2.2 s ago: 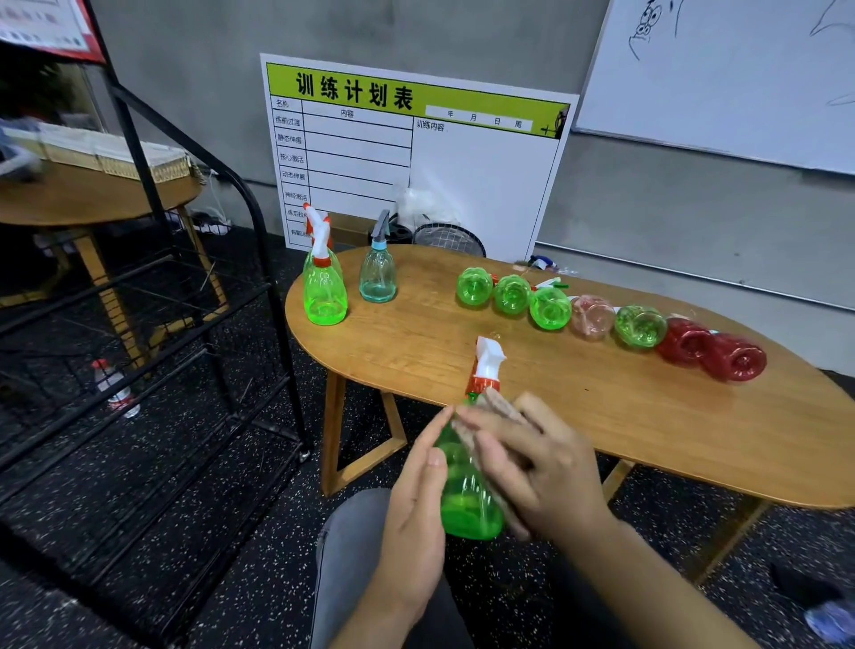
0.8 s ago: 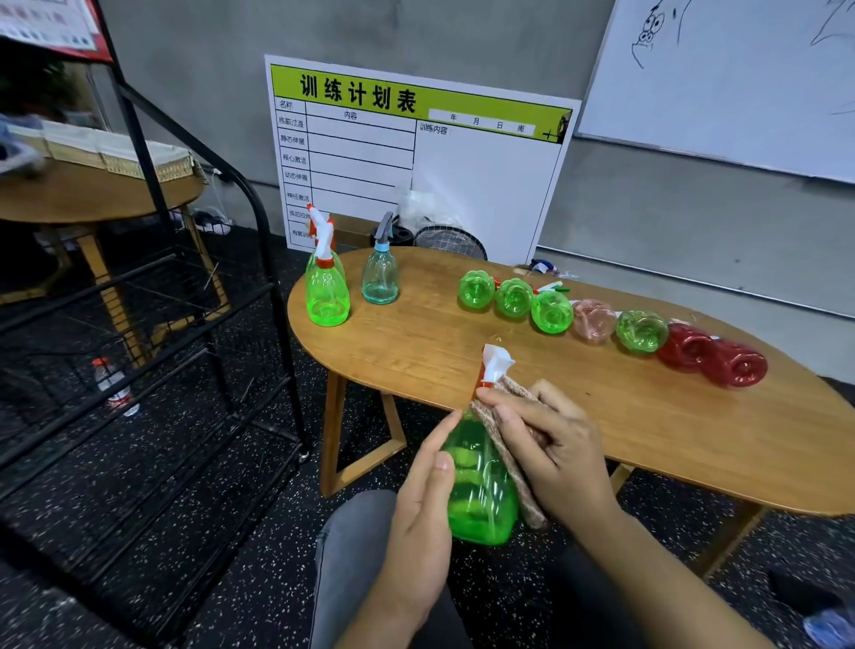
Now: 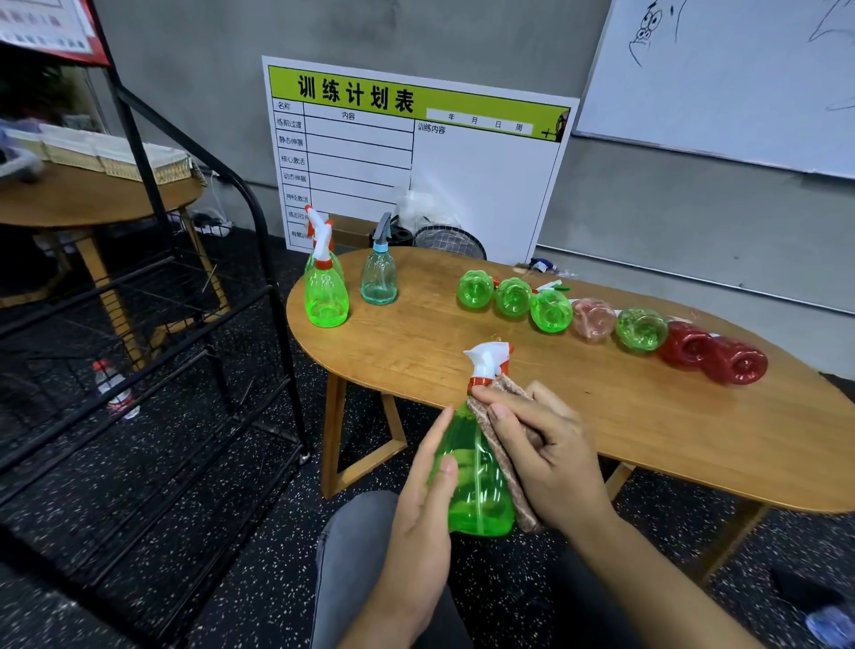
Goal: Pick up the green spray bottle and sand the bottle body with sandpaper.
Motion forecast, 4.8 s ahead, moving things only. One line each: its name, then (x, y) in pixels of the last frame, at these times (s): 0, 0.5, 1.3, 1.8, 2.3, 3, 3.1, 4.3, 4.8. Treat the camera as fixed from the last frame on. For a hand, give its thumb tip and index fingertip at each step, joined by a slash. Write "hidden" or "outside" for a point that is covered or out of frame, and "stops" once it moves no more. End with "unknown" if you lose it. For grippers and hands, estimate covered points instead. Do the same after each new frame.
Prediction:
green spray bottle with white and red trigger: (476, 463) (477, 464) (482, 473) (472, 455) (470, 464) (461, 455) (460, 445) (465, 446) (469, 459)
folded brown sanding cloth: (505, 452) (500, 462) (515, 446) (490, 472) (511, 448) (491, 463) (475, 466) (487, 460) (504, 448)
left hand: (460, 459)/(459, 410) (451, 449)/(463, 416) (449, 454)/(464, 416) (436, 447)/(458, 416) (490, 465)/(459, 416) (445, 450)/(453, 410) (433, 444)/(443, 409) (435, 447)/(451, 413) (467, 451)/(456, 412)
right hand: (502, 405)/(482, 383) (486, 457)/(463, 428) (509, 400)/(490, 380) (462, 493)/(444, 466) (509, 404)/(491, 382) (478, 428)/(460, 402) (455, 480)/(436, 452) (464, 475)/(445, 445) (498, 398)/(477, 380)

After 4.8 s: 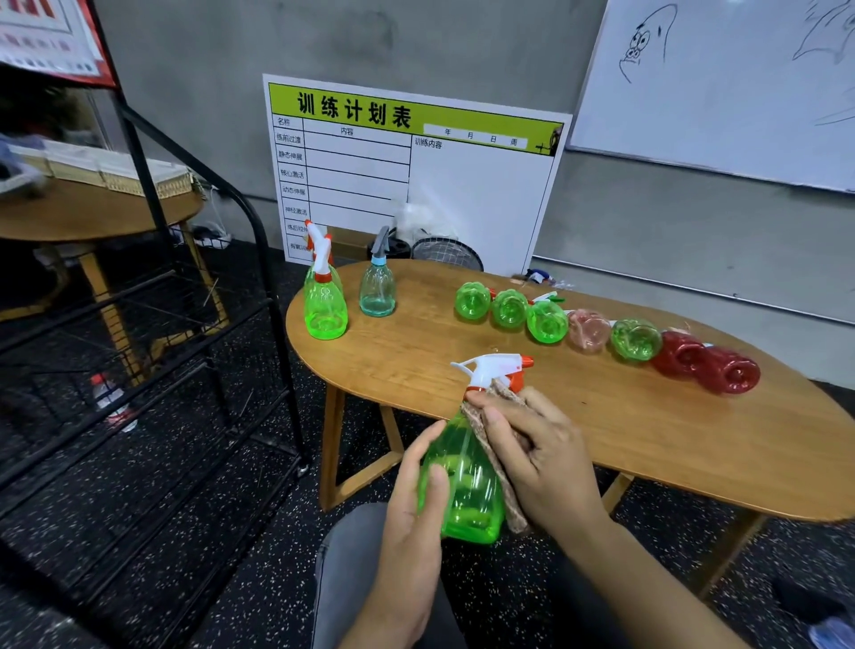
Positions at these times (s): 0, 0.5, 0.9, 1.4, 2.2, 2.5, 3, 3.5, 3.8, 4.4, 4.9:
green spray bottle with white and red trigger: (466, 468) (469, 458) (458, 456) (454, 462) (458, 453) (458, 461) (466, 459) (456, 450) (468, 466) (472, 464) (468, 457)
folded brown sanding cloth: (501, 458) (514, 464) (475, 474) (477, 464) (469, 502) (482, 453) (515, 456) (469, 501) (501, 453) (503, 459) (472, 511)
left hand: (464, 461)/(453, 422) (449, 460)/(450, 420) (426, 458)/(444, 420) (427, 454)/(441, 419) (422, 457)/(442, 422) (431, 450)/(440, 417) (457, 463)/(445, 415) (427, 457)/(440, 416) (436, 455)/(448, 421) (440, 463)/(452, 425) (427, 461)/(447, 426)
right hand: (494, 409)/(474, 391) (517, 419)/(504, 400) (451, 507)/(434, 470) (468, 449)/(449, 415) (448, 523)/(427, 494) (471, 424)/(454, 396) (517, 414)/(505, 386) (448, 525)/(425, 495) (497, 402)/(474, 377) (501, 408)/(480, 387) (460, 528)/(438, 501)

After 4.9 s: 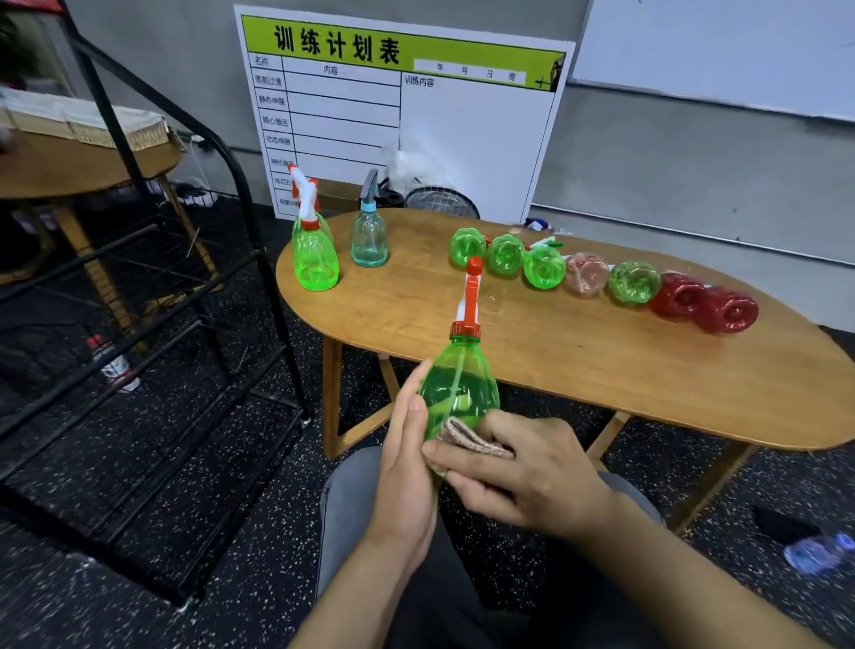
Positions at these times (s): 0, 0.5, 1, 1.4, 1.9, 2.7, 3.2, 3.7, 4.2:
green spray bottle with white and red trigger: (461, 395) (481, 400) (496, 417) (494, 416) (479, 394) (484, 407) (489, 407) (477, 400) (480, 399)
folded brown sanding cloth: (465, 443) (521, 401) (523, 416) (512, 420) (487, 442) (516, 401) (523, 386) (507, 400) (534, 327)
left hand: (421, 399)/(440, 366) (507, 411)/(469, 367) (491, 412)/(486, 376) (470, 405)/(482, 376) (451, 400)/(470, 369) (463, 395)/(475, 367) (477, 398)/(481, 364) (458, 384)/(458, 363) (505, 431)/(465, 362)
right hand: (453, 459)/(431, 435) (525, 354)/(506, 330) (525, 370)/(505, 348) (509, 405)/(487, 381) (467, 460)/(448, 438) (513, 358)/(495, 336) (524, 339)/(508, 317) (485, 414)/(469, 384) (512, 303)/(508, 280)

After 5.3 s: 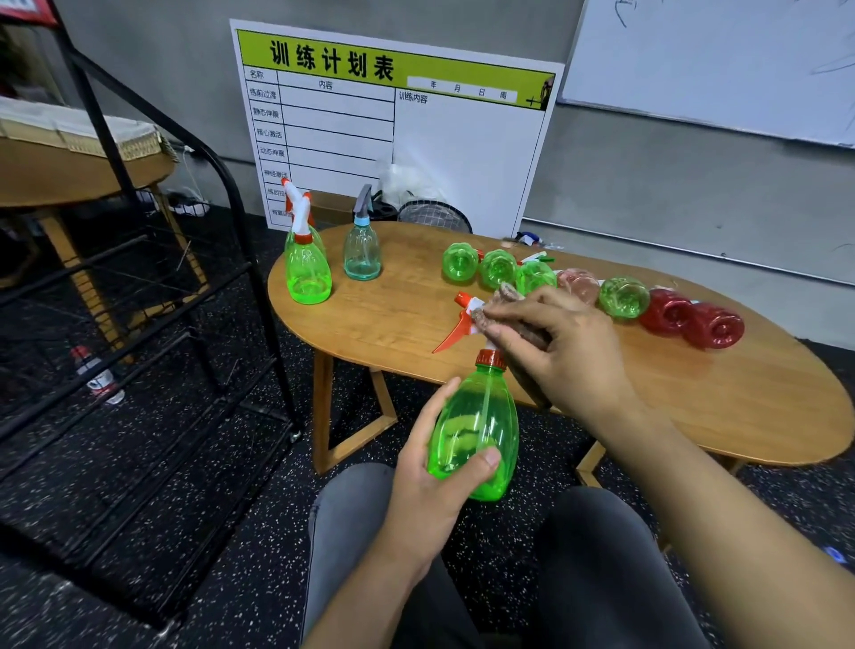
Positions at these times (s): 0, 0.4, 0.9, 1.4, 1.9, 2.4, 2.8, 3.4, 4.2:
green spray bottle with white and red trigger: (477, 424) (480, 428) (481, 427) (474, 423) (480, 425) (462, 415) (473, 423) (473, 426) (459, 401)
folded brown sanding cloth: (518, 345) (505, 330) (520, 329) (526, 342) (530, 330) (550, 365) (521, 351) (493, 327) (509, 449)
left hand: (496, 459)/(463, 388) (500, 463)/(467, 389) (498, 463)/(465, 389) (494, 457)/(460, 385) (502, 462)/(462, 385) (491, 450)/(449, 380) (502, 459)/(462, 385) (501, 462)/(464, 390) (463, 430)/(435, 374)
right hand: (491, 323)/(490, 302) (478, 324)/(478, 304) (489, 317)/(491, 297) (498, 321)/(495, 300) (508, 282)/(507, 262) (507, 332)/(504, 322) (492, 315)/(489, 295) (459, 320)/(456, 297) (512, 407)/(506, 385)

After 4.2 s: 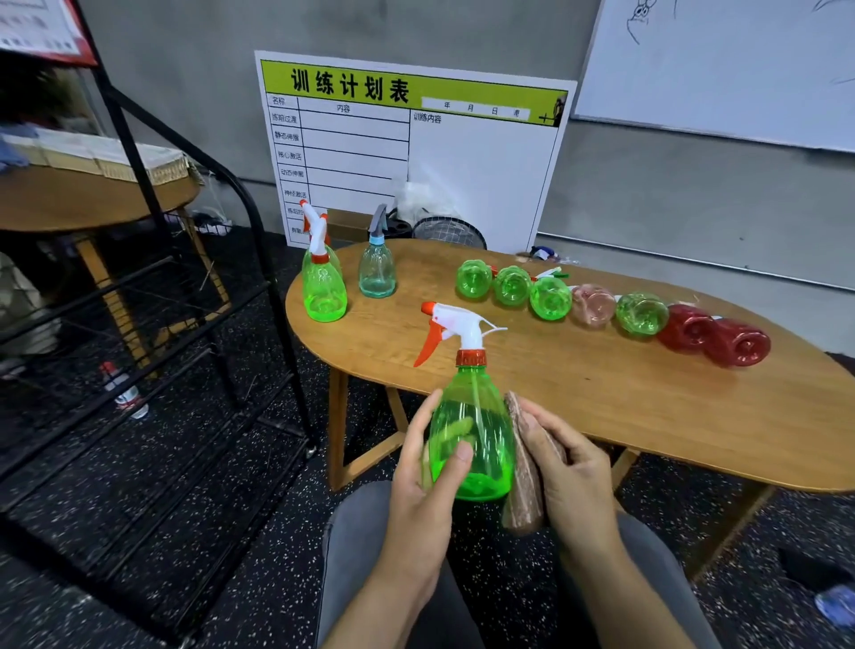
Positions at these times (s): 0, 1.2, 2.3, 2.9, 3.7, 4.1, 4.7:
folded brown sanding cloth: (522, 471) (530, 482) (501, 370) (506, 364) (526, 354) (529, 355) (538, 358)
left hand: (475, 452)/(447, 394) (465, 436)/(451, 388) (487, 457)/(444, 394) (495, 466)/(451, 399) (494, 469)/(454, 398) (490, 469)/(451, 399) (488, 461)/(445, 394)
right hand: (525, 428)/(519, 404) (532, 440)/(526, 415) (474, 371)/(468, 344) (477, 362)/(471, 336) (498, 341)/(500, 312) (504, 333)/(507, 304) (510, 352)/(511, 323)

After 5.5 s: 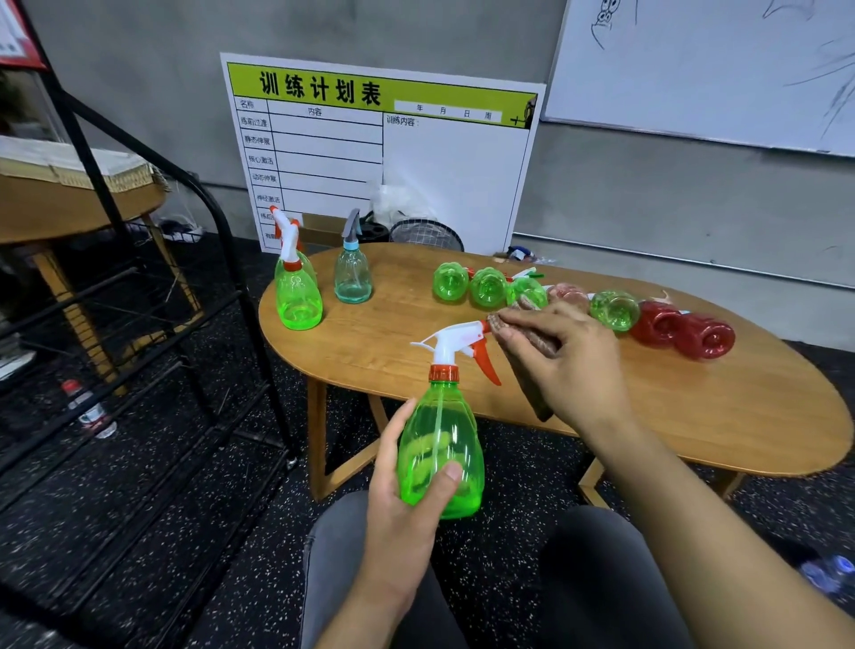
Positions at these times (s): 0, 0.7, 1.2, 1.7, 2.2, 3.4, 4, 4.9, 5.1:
green spray bottle with white and red trigger: (441, 436) (475, 337) (557, 138) (623, 72) (622, 63) (452, 236) (385, 297) (357, 286) (362, 287)
folded brown sanding cloth: (528, 359) (539, 344) (748, 154) (765, 53) (773, 40) (518, 261) (428, 342) (394, 327) (415, 326)
left hand: (470, 469)/(424, 402) (538, 404)/(436, 297) (644, 202)/(551, 67) (671, 145)/outside (691, 140)/outside (482, 285)/(445, 190) (398, 334)/(375, 275) (370, 317)/(329, 273) (382, 315)/(352, 279)
right hand: (504, 328)/(507, 307) (508, 286)/(496, 276) (693, 114)/(691, 76) (712, 61)/(685, 14) (719, 59)/(694, 13) (503, 214)/(500, 195) (417, 318)/(414, 307) (387, 309)/(385, 291) (408, 305)/(406, 292)

